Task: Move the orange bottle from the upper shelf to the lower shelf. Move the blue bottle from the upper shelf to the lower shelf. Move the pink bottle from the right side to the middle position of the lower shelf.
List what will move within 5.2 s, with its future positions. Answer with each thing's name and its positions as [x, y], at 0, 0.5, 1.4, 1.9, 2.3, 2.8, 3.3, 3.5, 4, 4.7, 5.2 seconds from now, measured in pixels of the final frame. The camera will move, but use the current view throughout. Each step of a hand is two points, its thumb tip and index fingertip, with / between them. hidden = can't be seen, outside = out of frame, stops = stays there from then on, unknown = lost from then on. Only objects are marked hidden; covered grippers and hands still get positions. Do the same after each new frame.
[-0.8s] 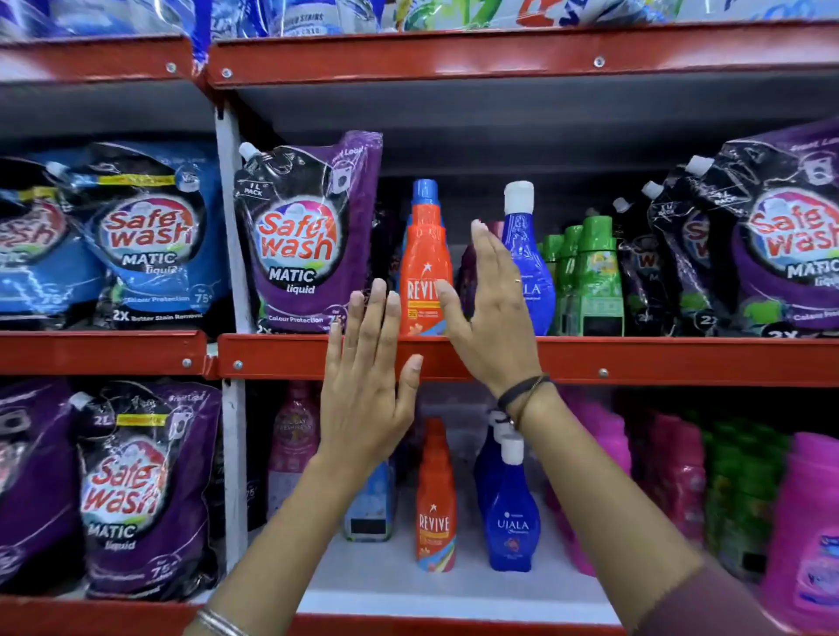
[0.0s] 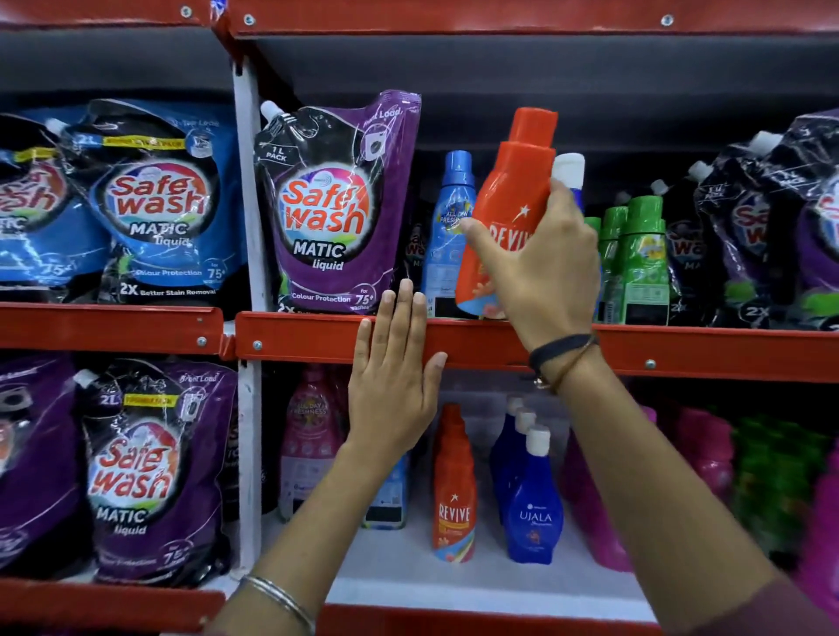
orange Revive bottle: [506, 220] [513, 413] [452, 530] [455, 541] stops
blue Ujala bottle with white cap: [572, 210] [572, 210] [572, 210] [572, 210] [572, 210] [581, 242] [651, 326] [623, 414] [554, 515] [548, 530] [550, 530]
left hand: [436, 346]/[412, 293] [442, 350]/[435, 298] [443, 349]/[433, 300] [442, 349]/[432, 296] [501, 344]/[484, 291] [501, 343]/[482, 293] [501, 344]/[482, 292] [499, 347]/[484, 293] [498, 348]/[482, 297] [500, 348]/[484, 297] [590, 342]/[565, 287]
right hand: [466, 212]/[529, 191] [473, 412]/[527, 368] [422, 538]/[469, 501] [489, 466]/[538, 436] [532, 263]/[595, 235] [517, 264]/[597, 228] [563, 344]/[659, 302] [557, 435]/[632, 388] [511, 532]/[574, 499] [509, 546]/[571, 513] [774, 470]/[835, 460]

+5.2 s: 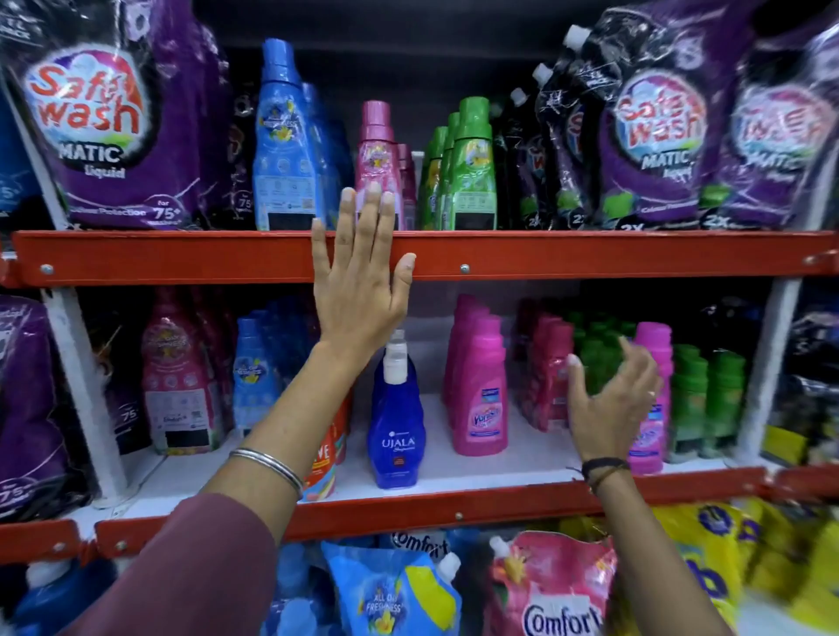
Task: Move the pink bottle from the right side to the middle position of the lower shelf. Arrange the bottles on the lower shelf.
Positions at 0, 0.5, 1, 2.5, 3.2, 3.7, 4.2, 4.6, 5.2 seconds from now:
pink Vanish bottle: [649, 400] [635, 401] [547, 389] [496, 406] stops
left hand: [406, 249]/[381, 194] [407, 248]/[381, 193] [406, 248]/[380, 193] [493, 409]/[474, 374] [480, 416]/[471, 395] [486, 422]/[473, 396] [390, 447]/[386, 411] [362, 434]/[379, 403] [326, 442]/[343, 402]
right hand: [575, 356]/[621, 343] [628, 367]/[671, 364] [534, 347]/[582, 341] [563, 404]/[530, 410] [562, 419]/[523, 424] [552, 418]/[519, 422] [461, 454]/[445, 429] [455, 423]/[424, 425] [446, 429]/[433, 416]

